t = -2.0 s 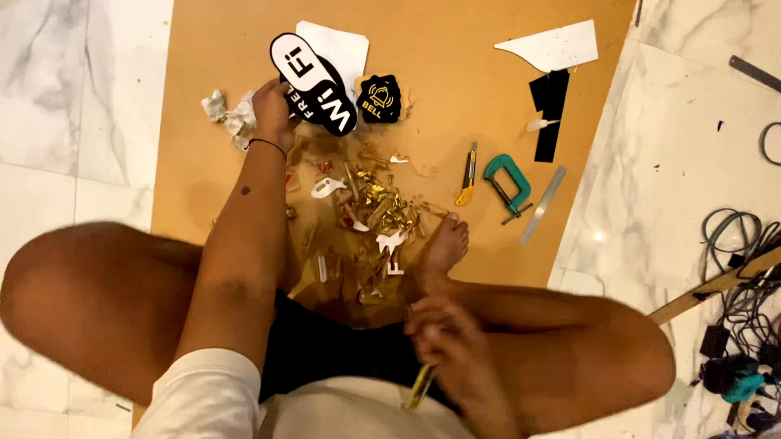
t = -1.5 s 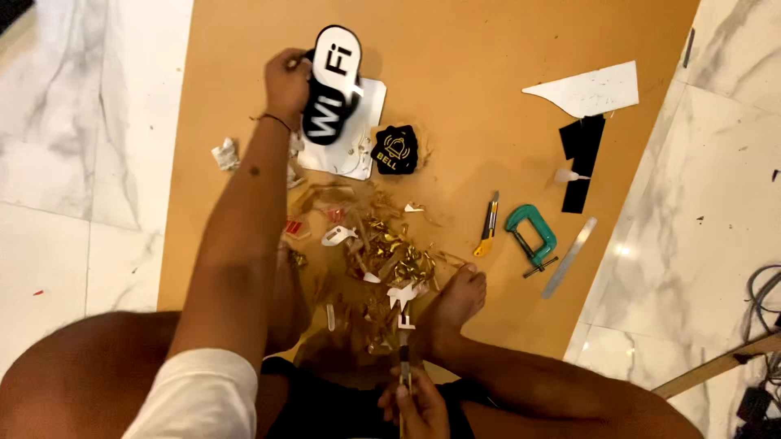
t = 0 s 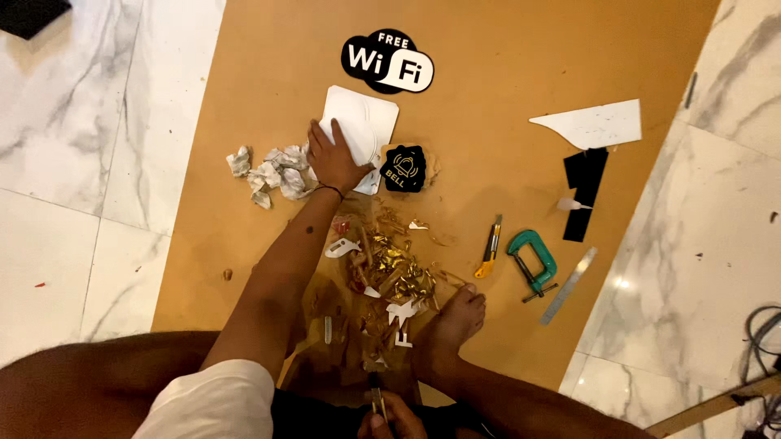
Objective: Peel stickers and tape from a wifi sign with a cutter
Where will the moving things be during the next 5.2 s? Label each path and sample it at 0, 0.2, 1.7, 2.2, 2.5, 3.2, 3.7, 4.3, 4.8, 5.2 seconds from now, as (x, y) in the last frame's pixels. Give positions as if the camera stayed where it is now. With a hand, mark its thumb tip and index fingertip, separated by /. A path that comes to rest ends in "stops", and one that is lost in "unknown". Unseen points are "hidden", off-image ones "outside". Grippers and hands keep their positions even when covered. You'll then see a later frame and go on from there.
cloud-shaped WiFi sign with white masking paper: (351, 132) (344, 131) hidden (519, 138) (506, 178) (559, 131) (557, 113) (538, 95) (537, 102) (520, 109)
slim yellow and black cutter: (378, 400) (376, 381) (616, 94) (580, 81) (565, 143) (639, 176) (663, 160) (608, 190) (588, 203) (581, 234)
right hand: (373, 412)/(363, 397) (374, 400)/(365, 384) (590, 77)/(585, 61) (543, 100)/(551, 83) (529, 151)/(532, 127) (590, 175)/(588, 169) (614, 156)/(613, 144) (619, 175)/(589, 160) (590, 173)/(586, 175) (587, 176)/(590, 192)

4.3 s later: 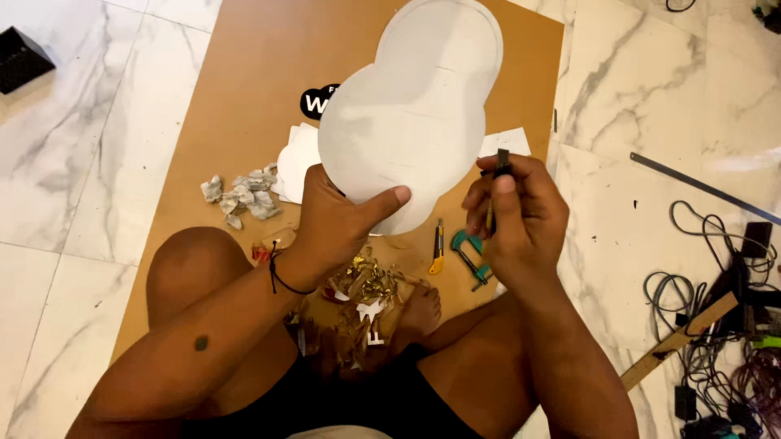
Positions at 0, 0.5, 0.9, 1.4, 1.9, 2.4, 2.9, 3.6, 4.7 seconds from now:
cloud-shaped WiFi sign with white masking paper: (409, 116) (407, 122) (402, 128) (394, 135) stops
slim yellow and black cutter: (498, 193) (483, 206) (478, 234) (479, 243) (479, 243) (477, 246) (480, 250) (482, 242) (481, 242)
left hand: (410, 187)/(396, 167) (407, 185)/(393, 175) (407, 199)/(388, 172) (406, 200)/(381, 166) (406, 201)/(382, 168) (406, 200)/(382, 167) (406, 203)/(374, 167) (407, 201)/(391, 167) (406, 202)/(387, 170)
right hand: (503, 179)/(480, 168) (480, 179)/(478, 181) (477, 182)/(481, 196) (479, 184)/(485, 198) stops

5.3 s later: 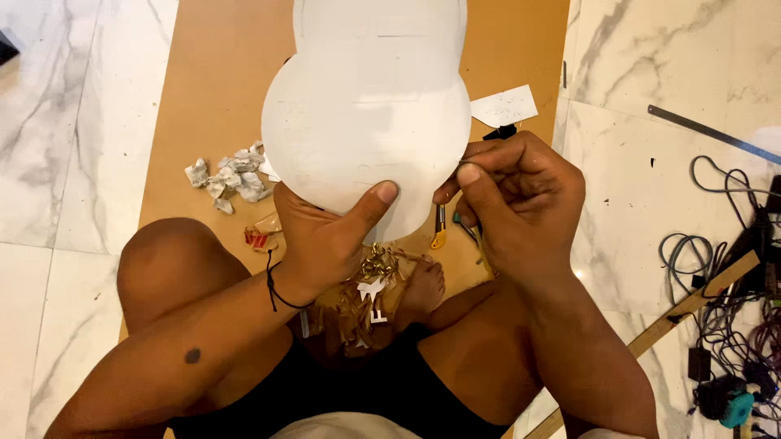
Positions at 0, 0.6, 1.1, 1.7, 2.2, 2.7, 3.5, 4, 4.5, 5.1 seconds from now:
cloud-shaped WiFi sign with white masking paper: (369, 107) (367, 107) (338, 81) (359, 89) (349, 88) (344, 76) (315, 62) (210, 31) (280, 27) (386, 90)
slim yellow and black cutter: (478, 226) (481, 197) (483, 174) (457, 148) (448, 135) (446, 166) (444, 210) (456, 196) (469, 182) (502, 157)
small white masking paper scrap: hidden hidden hidden hidden hidden (414, 116) (412, 165) hidden hidden hidden
left hand: (389, 184)/(365, 150) (384, 178)/(365, 142) (370, 158)/(349, 128) (388, 168)/(382, 137) (378, 154)/(355, 116) (372, 148)/(348, 110) (347, 137)/(314, 93) (254, 74)/(209, 56) (311, 84)/(259, 47) (401, 159)/(371, 125)
right hand: (462, 163)/(474, 176) (464, 165)/(470, 168) (451, 144)/(463, 122) (423, 110)/(437, 88) (427, 100)/(420, 107) (437, 116)/(432, 119) (429, 144)/(421, 142) (402, 235)/(389, 226) (421, 178)/(417, 153) (461, 131)/(476, 95)

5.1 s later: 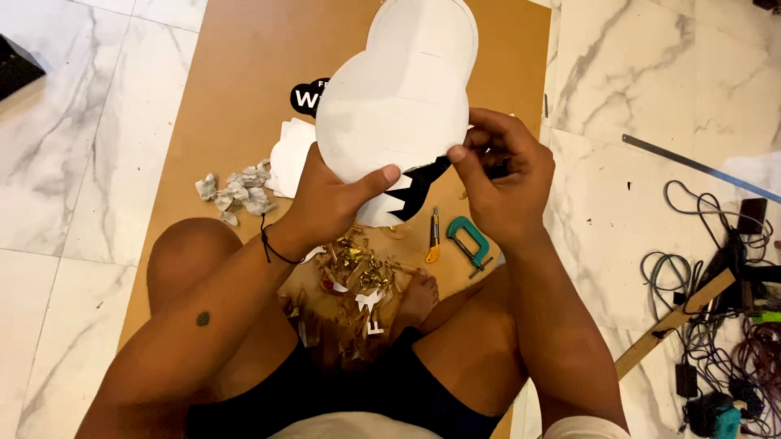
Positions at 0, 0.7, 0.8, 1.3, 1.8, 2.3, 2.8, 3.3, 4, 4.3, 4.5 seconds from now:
cloud-shaped WiFi sign with white masking paper: (397, 107) (353, 81) (352, 83) (398, 96) (382, 106) (375, 102) (386, 109) (425, 111) (425, 115) (430, 121) (429, 122)
slim yellow and black cutter: (492, 165) hidden hidden hidden hidden hidden hidden hidden (434, 204) (451, 199) (454, 199)
large brown-backed masking paper scrap: hidden hidden hidden (404, 191) (397, 186) (383, 185) (397, 178) (409, 169) (418, 144) (432, 140) (433, 141)
left hand: (409, 161)/(383, 136) (368, 135)/(351, 112) (364, 132)/(352, 111) (391, 143)/(393, 138) (383, 133)/(398, 128) (360, 126)/(389, 151) (352, 127)/(389, 144) (400, 186)/(414, 162) (374, 156)/(395, 156) stops
right hand: (457, 143)/(469, 114) (395, 193)/(401, 179) (395, 185)/(398, 185) (423, 174)/(417, 183) (396, 206)/(406, 176) (378, 198)/(381, 200) (414, 180)/(411, 189) (426, 168)/(424, 176) (452, 143)/(445, 151) (472, 134)/(463, 143) (474, 133)/(465, 142)

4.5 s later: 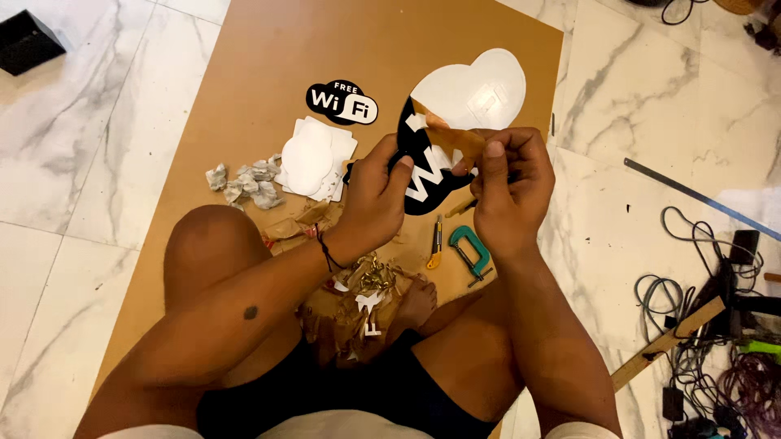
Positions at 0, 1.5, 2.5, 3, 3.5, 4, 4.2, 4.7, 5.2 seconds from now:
cloud-shaped WiFi sign with white masking paper: (453, 127) (408, 105) (437, 177) (431, 171) (430, 169) (431, 170) (420, 165) (418, 179) (388, 156)
slim yellow and black cutter: (472, 202) (541, 198) hidden hidden hidden hidden hidden (523, 207) (491, 238)
large brown-backed masking paper scrap: (456, 145) (549, 138) hidden hidden hidden hidden hidden hidden hidden
narrow brown-backed masking paper strip: hidden hidden (422, 203) (425, 202) (428, 207) (428, 216) (458, 215) (584, 168) hidden
left hand: (400, 158)/(419, 153) (363, 137)/(380, 121) (405, 179)/(413, 179) (393, 170)/(403, 166) (391, 166)/(401, 160) (390, 169)/(401, 161) (384, 162)/(394, 153) (379, 174)/(391, 174) (360, 139)/(363, 145)
right hand: (497, 141)/(487, 149) (576, 129)/(577, 136) (434, 178)/(425, 185) (442, 187)/(440, 198) (444, 194)/(449, 217) (442, 199)/(441, 208) (458, 202)/(456, 211) (594, 140)/(597, 149) (459, 237)/(451, 242)

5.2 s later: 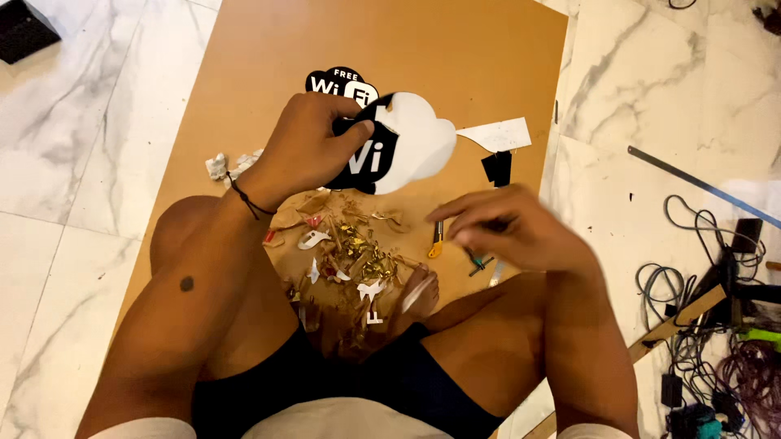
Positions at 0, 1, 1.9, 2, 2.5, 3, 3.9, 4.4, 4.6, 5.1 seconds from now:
cloud-shaped WiFi sign with white masking paper: (390, 144) (419, 175) (399, 124) (392, 111) (405, 119) (440, 106) (430, 74) (414, 81) (410, 87) (414, 94)
slim yellow and black cutter: (494, 226) hidden hidden hidden hidden hidden (578, 248) (503, 212) (465, 194) (452, 192)
small tan masking paper scrap: hidden (445, 156) (445, 185) (450, 209) hidden hidden hidden hidden hidden hidden
left hand: (361, 126)/(365, 132) (396, 154)/(395, 168) (365, 105)/(367, 120) (363, 105)/(357, 119) (363, 98)/(360, 119) (374, 105)/(378, 117) (429, 160)/(426, 134) (412, 161)/(407, 130) (418, 176)/(391, 134) (403, 179)/(384, 145)
right hand: (462, 225)/(454, 230) (451, 153)/(446, 162) (451, 189)/(454, 194) (453, 204)/(449, 205) (434, 196)/(435, 184) (469, 147)/(487, 157) (586, 182)/(582, 143) (491, 203)/(482, 176) (453, 194)/(454, 164) (441, 190)/(445, 181)

